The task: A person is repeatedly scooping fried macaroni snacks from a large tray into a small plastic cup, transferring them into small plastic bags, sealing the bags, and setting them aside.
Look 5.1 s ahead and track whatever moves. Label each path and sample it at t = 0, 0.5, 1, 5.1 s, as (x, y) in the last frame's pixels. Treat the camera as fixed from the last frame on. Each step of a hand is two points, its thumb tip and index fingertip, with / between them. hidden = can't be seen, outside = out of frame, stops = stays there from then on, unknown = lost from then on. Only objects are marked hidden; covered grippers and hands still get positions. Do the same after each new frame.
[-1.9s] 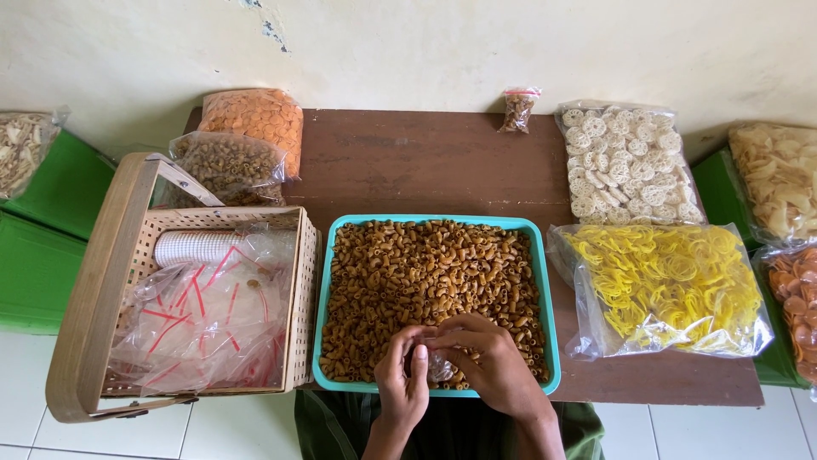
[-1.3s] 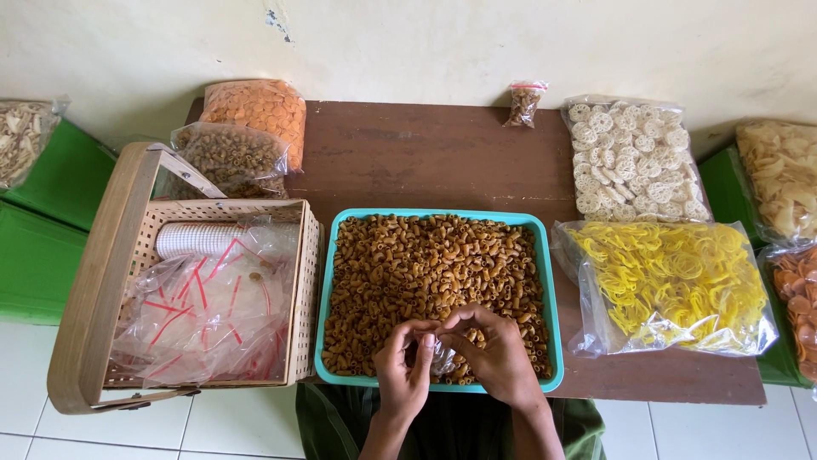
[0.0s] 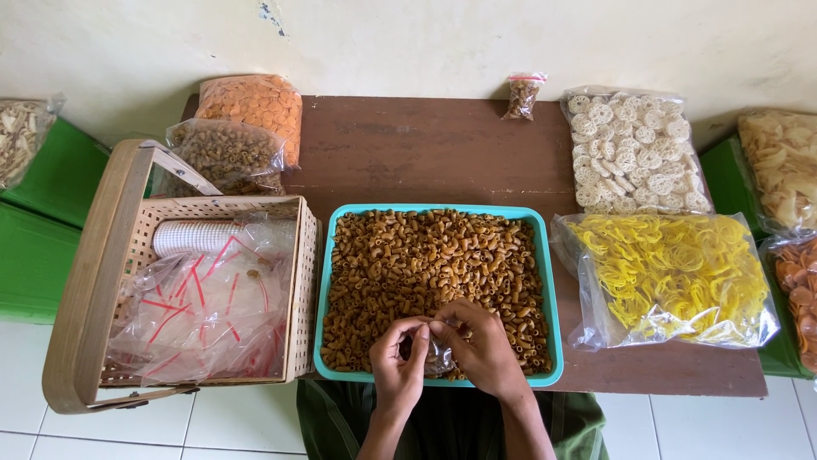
small filled zip bag of macaroni: (433, 353) (434, 350) (430, 347) (475, 100)
left hand: (427, 331)/(430, 324) (427, 329)/(429, 321) (414, 327)/(424, 325) (358, 356)/(380, 347)
right hand: (431, 326)/(431, 329) (432, 327)/(429, 322) (441, 323)/(429, 326) (314, 297)/(309, 307)

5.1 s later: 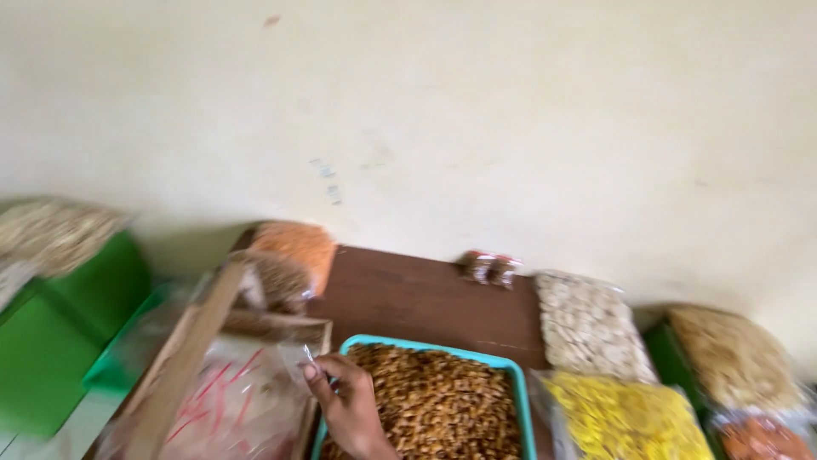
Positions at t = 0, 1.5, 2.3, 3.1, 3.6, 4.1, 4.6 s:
small clear zip bag with red strip: (296, 363) (412, 389) (438, 386) (418, 408) (412, 408) stops
left hand: (344, 428)/(363, 422) (384, 380)/(393, 388) (434, 395)/(434, 405) (430, 413)/(419, 400) (431, 401)/(413, 402) (427, 410)/(419, 414) (421, 404)/(416, 408)
right hand: (310, 366)/(304, 377) (444, 385)/(428, 384) (438, 379)/(439, 395) (430, 388)/(437, 398) (406, 413)/(406, 413) (395, 441)/(407, 455) (392, 438)/(392, 433)

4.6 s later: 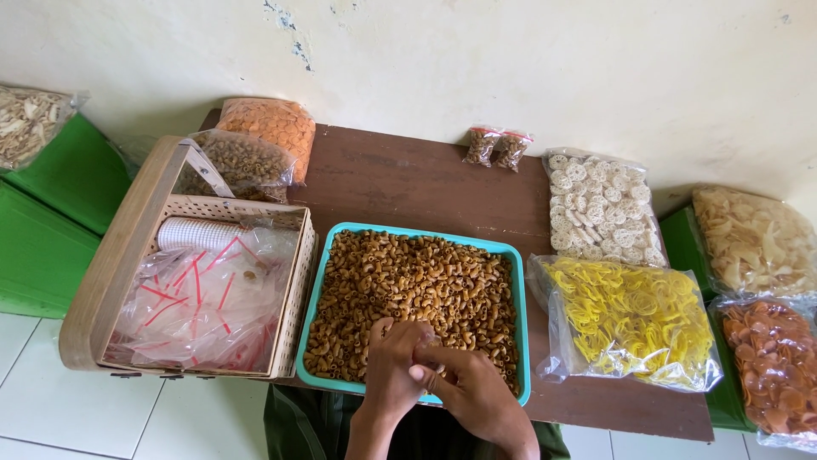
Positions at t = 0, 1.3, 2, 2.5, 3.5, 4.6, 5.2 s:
small clear zip bag with red strip: (426, 351) (375, 354) (388, 345) (400, 349) (402, 349) (402, 349) (412, 357)
left hand: (436, 344)/(430, 347) (403, 345)/(381, 335) (407, 354)/(392, 326) (431, 354)/(408, 333) (432, 356)/(407, 337) stops
right hand: (408, 372)/(405, 368) (399, 306)/(405, 283) (408, 303)/(423, 274) (424, 315)/(428, 303) (426, 327)/(429, 311) (429, 339)/(430, 323) (427, 367)/(428, 335)

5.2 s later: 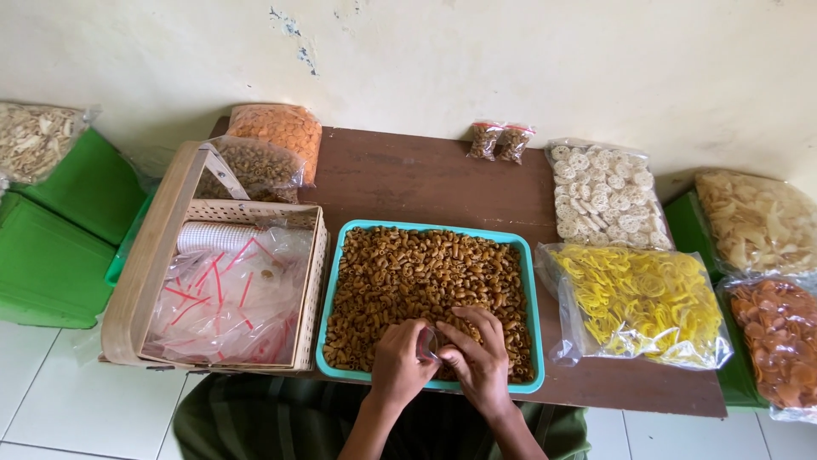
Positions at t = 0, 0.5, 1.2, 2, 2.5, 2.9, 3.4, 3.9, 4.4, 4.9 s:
small clear zip bag with red strip: (428, 345) (422, 339) (425, 338) (430, 337) (435, 315) (431, 320) stops
left hand: (447, 346)/(427, 330) (448, 342)/(425, 328) (447, 340)/(426, 330) (439, 352)/(436, 313) (462, 332)/(444, 302) (453, 344)/(441, 311) (459, 350)/(451, 305) (455, 343)/(448, 312) (459, 345)/(450, 319) (450, 336)/(443, 316)
right hand: (445, 351)/(444, 322) (449, 323)/(455, 312) (456, 326)/(459, 324) (450, 332)/(451, 314) (494, 305)/(502, 280) (485, 303)/(486, 297) (463, 312)/(461, 284) (468, 320)/(469, 310) (458, 322)/(454, 300) (471, 316)/(478, 294)

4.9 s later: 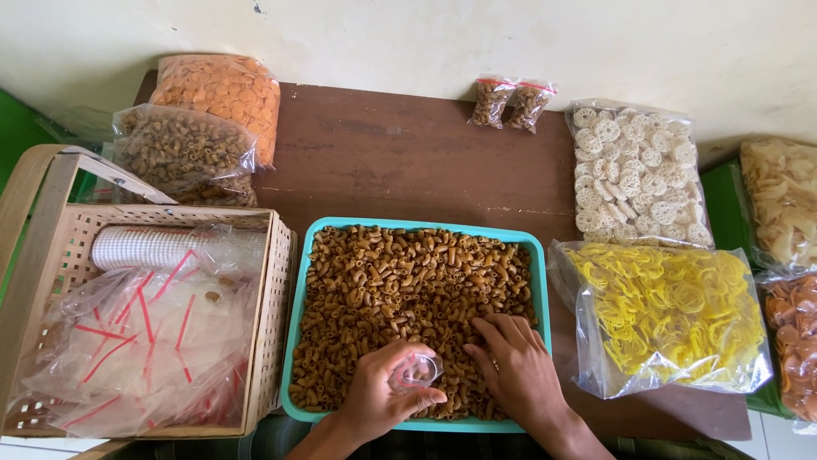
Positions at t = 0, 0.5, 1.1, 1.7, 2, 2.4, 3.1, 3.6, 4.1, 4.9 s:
left hand: (441, 396)/(432, 358) (440, 420)/(434, 347) (449, 401)/(437, 358) (444, 389)/(428, 330) (445, 392)/(430, 335) (439, 389)/(418, 349) (448, 394)/(427, 356) (445, 396)/(424, 351) (442, 391)/(428, 350) (442, 389)/(428, 351)
right hand: (467, 348)/(476, 317) (474, 343)/(477, 331) (476, 339)/(491, 295) (471, 351)/(474, 325) (466, 359)/(467, 317) (478, 345)/(481, 332) (459, 363)/(459, 343) (478, 343)/(485, 312) (472, 343)/(476, 332) (469, 345)/(477, 313)

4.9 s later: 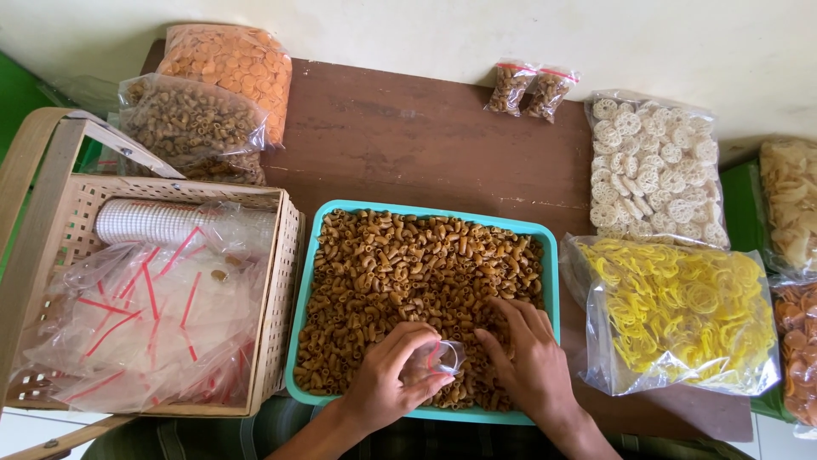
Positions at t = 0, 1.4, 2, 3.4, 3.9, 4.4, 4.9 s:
small clear zip bag with red strip: (434, 360) (440, 370) (443, 382) stops
left hand: (450, 378)/(437, 339) (453, 387)/(440, 348) (449, 401)/(442, 358) stops
right hand: (478, 335)/(487, 303) (466, 379)/(464, 353) (476, 338)/(479, 324) (475, 348)/(479, 324) (458, 405)/(457, 361) (470, 344)/(485, 309) (466, 347)/(470, 328)

